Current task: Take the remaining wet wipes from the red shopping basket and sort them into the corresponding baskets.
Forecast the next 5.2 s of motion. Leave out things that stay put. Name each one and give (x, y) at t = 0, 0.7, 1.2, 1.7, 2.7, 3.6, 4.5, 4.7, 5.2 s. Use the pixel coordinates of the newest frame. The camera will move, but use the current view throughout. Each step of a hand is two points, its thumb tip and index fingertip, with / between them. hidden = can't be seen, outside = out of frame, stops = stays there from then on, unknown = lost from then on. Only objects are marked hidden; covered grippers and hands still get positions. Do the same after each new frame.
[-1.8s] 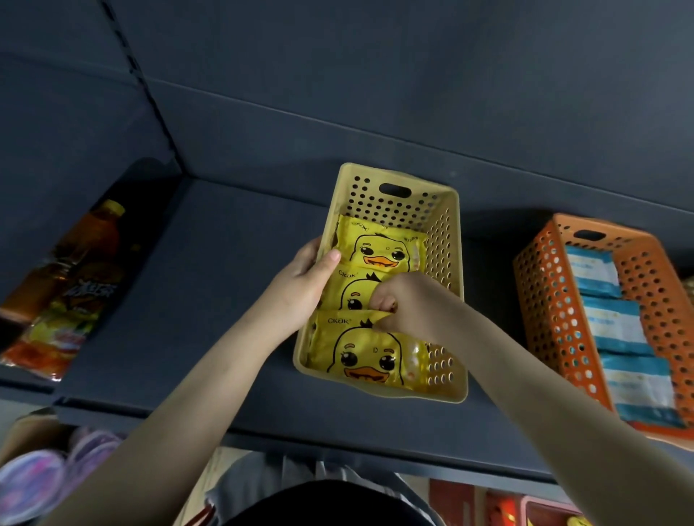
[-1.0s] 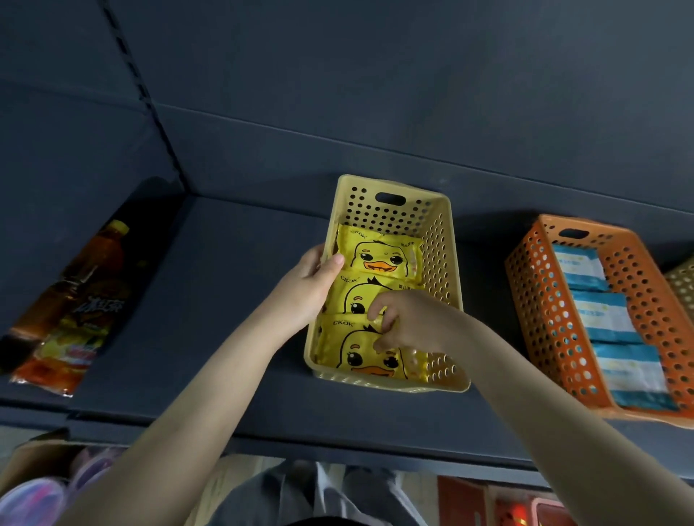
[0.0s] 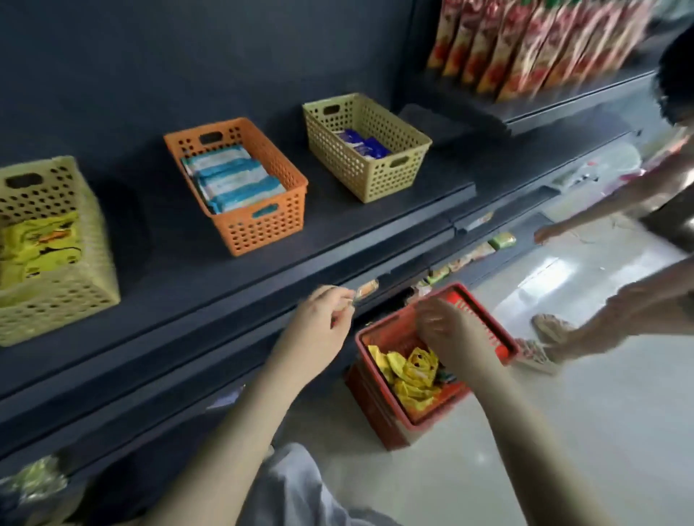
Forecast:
yellow duck wet wipes pack: (421, 367) (421, 367) (421, 367) (419, 362) (483, 295) (122, 324) outside outside outside
yellow duck wet wipes pack: (397, 363) (397, 363) (397, 357) (394, 362) (394, 332) outside outside outside outside
left hand: (350, 304)/(356, 293) (406, 352)/(400, 352) (404, 355)/(393, 363) (395, 358)/(389, 364) (371, 324)/(360, 316) outside outside outside outside
right hand: (422, 329)/(414, 313) (474, 357)/(467, 354) (426, 360)/(433, 367) (413, 359)/(432, 363) (468, 280)/(446, 280) (160, 258)/(154, 270) outside (8, 212)/outside (49, 217)/(23, 199)

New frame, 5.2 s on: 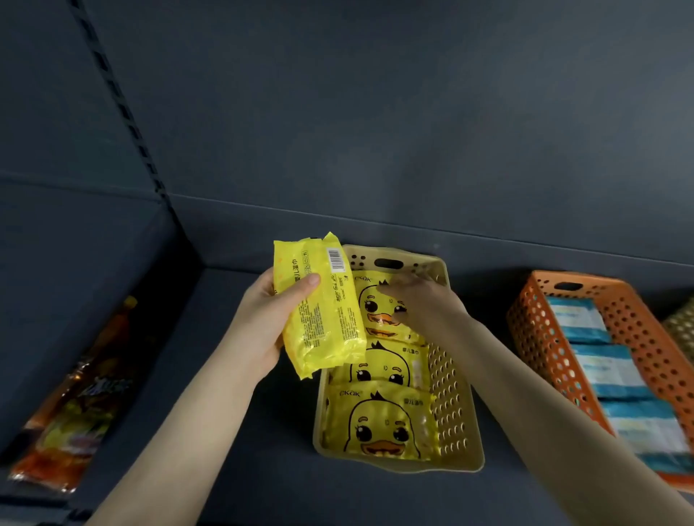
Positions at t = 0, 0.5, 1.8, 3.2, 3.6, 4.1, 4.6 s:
yellow duck wet wipes pack: (319, 305) (305, 306) (374, 310) (390, 342) (379, 317) (395, 352) (382, 361)
left hand: (318, 277)/(315, 263) (302, 279)/(299, 266) (331, 253)/(350, 268) (332, 287)/(334, 283) (330, 287)/(332, 285) (332, 286)/(338, 285) (332, 287)/(334, 289)
right hand: (392, 312)/(377, 279) (374, 377)/(361, 356) (394, 318)/(399, 303) (391, 326)/(405, 297) (388, 300)/(401, 288) (397, 324)/(374, 300) (381, 351)/(361, 311)

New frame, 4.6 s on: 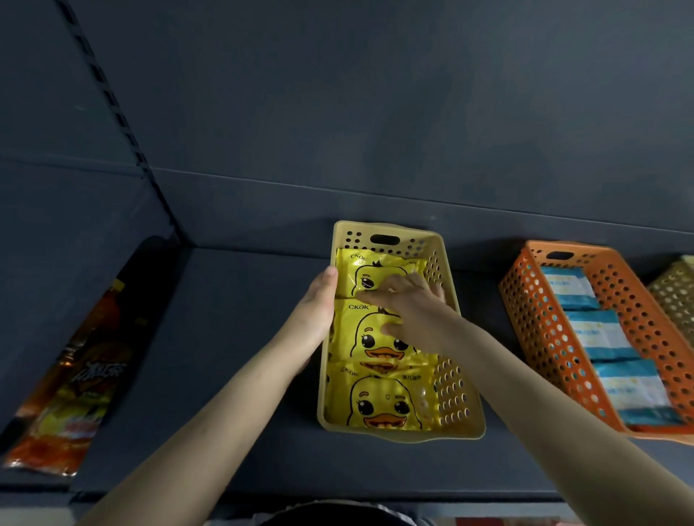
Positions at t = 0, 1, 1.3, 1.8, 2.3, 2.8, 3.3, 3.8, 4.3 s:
left hand: (330, 262)/(331, 264) (344, 263)/(327, 249) (431, 252)/(416, 223) outside outside outside outside outside outside
right hand: (380, 325)/(359, 285) (395, 320)/(397, 286) (558, 333)/(560, 299) outside outside outside outside outside outside

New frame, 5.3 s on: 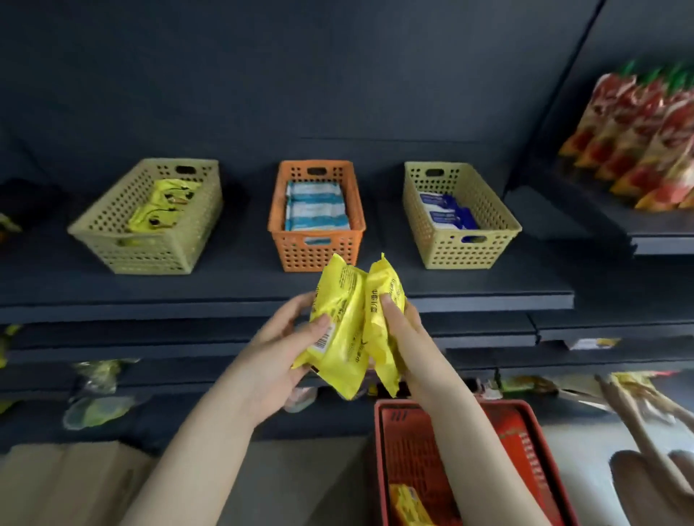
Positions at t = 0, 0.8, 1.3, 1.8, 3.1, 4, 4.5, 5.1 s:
yellow duck wet wipes pack: (384, 323) (149, 199) (135, 180) (121, 220) (128, 238) (115, 225) stops
yellow duck wet wipes pack: (337, 324) (4, 201) (15, 161) (29, 151) (23, 142) (86, 150) (114, 159) (96, 152)
left hand: (331, 323)/(335, 298) (4, 206)/(22, 191) (13, 167)/(27, 160) (54, 165)/(66, 158) (60, 164)/(72, 158) (101, 154)/(118, 162) (113, 170)/(127, 172) (116, 173)/(127, 175)
right hand: (381, 292)/(380, 287) (179, 190)/(175, 190) (155, 167)/(179, 169) (143, 225)/(163, 188) (124, 247)/(135, 234) (145, 170)/(153, 163) (169, 181)/(170, 161) (146, 185)/(152, 171)

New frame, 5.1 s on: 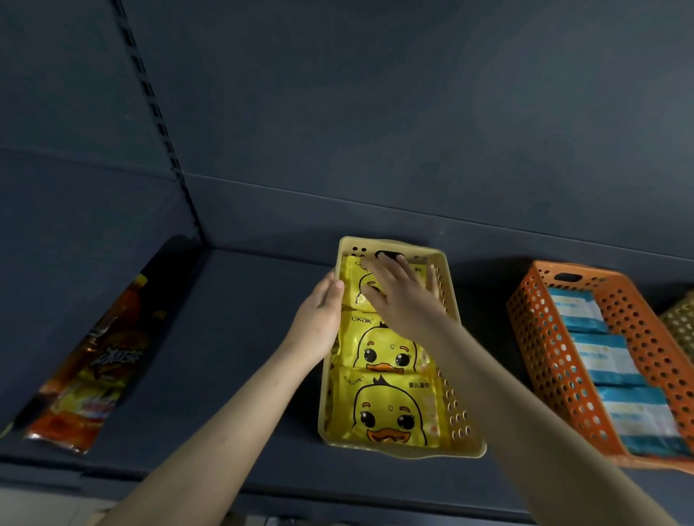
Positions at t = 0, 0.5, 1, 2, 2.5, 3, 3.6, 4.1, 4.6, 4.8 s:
left hand: (342, 277)/(336, 263) (342, 276)/(335, 262) (352, 269)/(337, 249) outside outside outside outside outside outside outside
right hand: (363, 285)/(362, 256) (371, 280)/(380, 254) (415, 249)/(414, 240) outside outside outside outside outside outside outside

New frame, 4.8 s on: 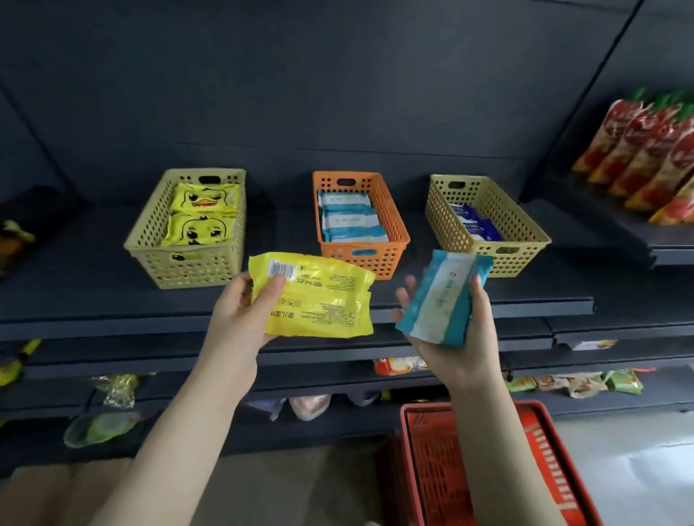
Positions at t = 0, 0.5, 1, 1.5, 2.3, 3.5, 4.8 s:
yellow duck wet wipes pack: (312, 295) (288, 213) (282, 182) (281, 176) (263, 169) (217, 175) (187, 224)
blue and white wet wipes pack: (445, 297) (396, 218) (363, 179) (348, 215) (338, 210) stops
left hand: (281, 275)/(280, 265) (260, 199)/(254, 202) (262, 179)/(255, 184) (262, 173)/(256, 176) (228, 155)/(231, 163) (158, 183)/(156, 177) (142, 179)/(156, 185)
right hand: (469, 274)/(430, 265) (400, 220)/(400, 213) (371, 180)/(363, 173) (348, 213)/(334, 207) (302, 153)/(294, 170) (219, 173)/(233, 160) (183, 208)/(190, 188)

